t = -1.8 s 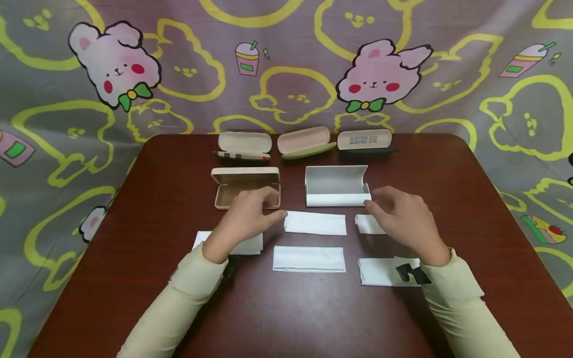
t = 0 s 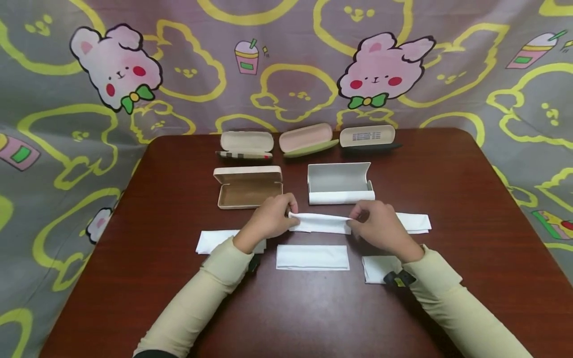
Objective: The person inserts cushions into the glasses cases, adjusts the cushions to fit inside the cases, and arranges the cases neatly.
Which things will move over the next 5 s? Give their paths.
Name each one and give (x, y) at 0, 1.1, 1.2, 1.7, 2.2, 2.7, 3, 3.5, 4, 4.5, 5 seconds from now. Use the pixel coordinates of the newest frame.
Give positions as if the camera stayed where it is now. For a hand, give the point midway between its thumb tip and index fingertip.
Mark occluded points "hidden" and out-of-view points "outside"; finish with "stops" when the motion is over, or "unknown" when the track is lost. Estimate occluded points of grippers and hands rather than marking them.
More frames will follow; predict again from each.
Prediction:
white glasses case: (340, 184) (340, 184) (340, 184) (340, 184) (340, 184) (340, 184) (340, 184) (340, 184) (340, 184) (353, 181) (350, 183)
folded white cloth: (321, 223) (341, 193) (341, 190) (341, 181) (342, 182) (340, 183) (340, 186) stops
left hand: (297, 218) (317, 189) (318, 185) (317, 178) (316, 178) (315, 177) (315, 179) (315, 181) (311, 176) (316, 182) (314, 189)
right hand: (350, 223) (370, 186) (371, 183) (370, 175) (368, 175) (366, 176) (365, 178) (364, 179) (376, 169) (367, 176) (370, 187)

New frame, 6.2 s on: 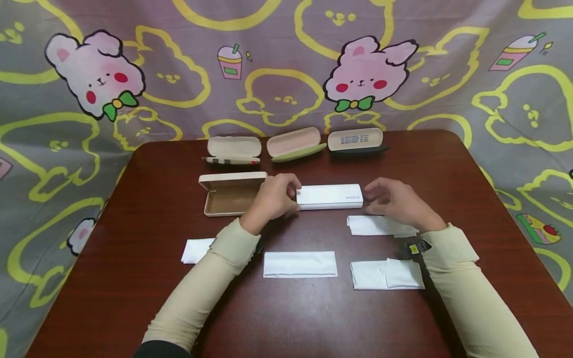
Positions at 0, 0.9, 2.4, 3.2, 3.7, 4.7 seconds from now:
folded white cloth: (378, 226) (386, 228) (383, 215) (307, 198) (253, 195) (229, 200)
left hand: (301, 200) (355, 226) (349, 210) (277, 195) (226, 193) (208, 195)
right hand: (367, 202) (412, 220) (414, 209) (336, 188) (283, 185) (257, 193)

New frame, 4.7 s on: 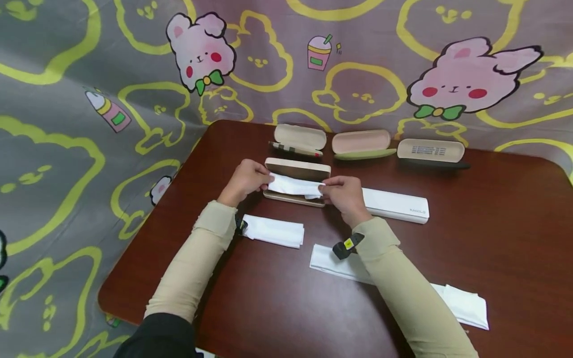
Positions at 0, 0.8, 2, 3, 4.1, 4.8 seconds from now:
beige glasses case: (296, 177) (296, 177) (296, 181) (298, 186) stops
left hand: (273, 179) (272, 182) (268, 167) (268, 176) (263, 190) (246, 220)
right hand: (320, 186) (321, 187) (327, 172) (322, 186) (324, 194) (299, 225)

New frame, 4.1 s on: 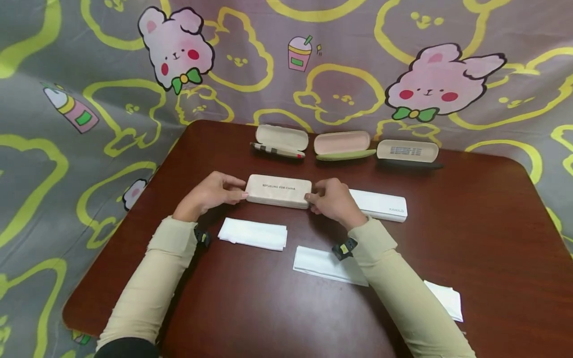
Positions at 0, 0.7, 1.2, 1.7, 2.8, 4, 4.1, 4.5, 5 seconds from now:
folded white cloth: (253, 234) (253, 233) (253, 234) (254, 223) (278, 148) (277, 143) (278, 144) (275, 156) (275, 157)
left hand: (245, 192) (227, 223) (226, 224) (229, 216) (256, 140) (257, 136) (256, 137) (254, 146) (256, 148)
right hand: (306, 195) (282, 227) (283, 232) (285, 222) (303, 148) (303, 140) (303, 142) (302, 154) (304, 158)

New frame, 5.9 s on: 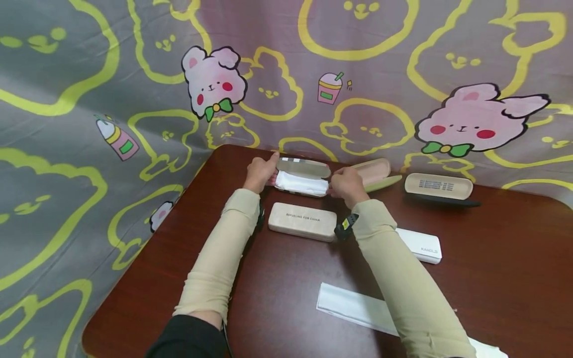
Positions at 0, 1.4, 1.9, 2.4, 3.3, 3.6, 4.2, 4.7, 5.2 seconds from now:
plaid glasses case: (303, 176) (309, 176) (308, 180) (309, 184) (321, 180) stops
green glasses case with pink lining: (374, 175) (374, 175) (374, 175) (374, 175) (370, 176) (372, 174) (375, 174) (377, 175) (398, 179)
left hand: (276, 162) (276, 165) (276, 171) (278, 176) (320, 172) (335, 182) (351, 236) (335, 301) (333, 289)
right hand: (333, 177) (327, 172) (327, 177) (325, 183) (374, 191) (370, 188) (381, 182) (390, 185) (386, 269)

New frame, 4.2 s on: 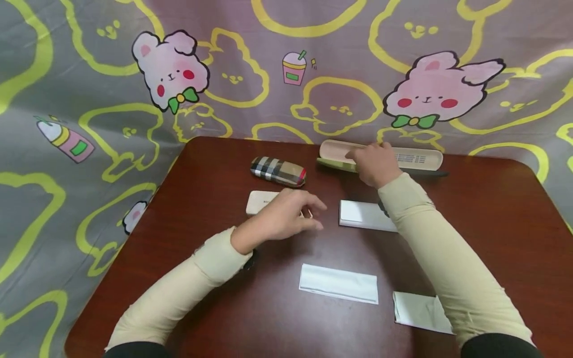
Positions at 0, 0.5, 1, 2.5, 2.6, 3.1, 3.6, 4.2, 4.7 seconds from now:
green glasses case with pink lining: (342, 157) (344, 157) (355, 163) (355, 163) (355, 163) (355, 163) (355, 163) (360, 165) (358, 169)
folded white cloth: (338, 283) (338, 283) (339, 280) (347, 211) (346, 198) (350, 157) (350, 156) (347, 171) (347, 174)
left hand: (323, 220) (313, 282) (311, 271) (322, 206) (322, 194) (328, 154) (329, 152) (328, 164) (327, 169)
right hand: (353, 163) (362, 165) (359, 247) (377, 205) (378, 192) (377, 151) (377, 149) (378, 162) (378, 169)

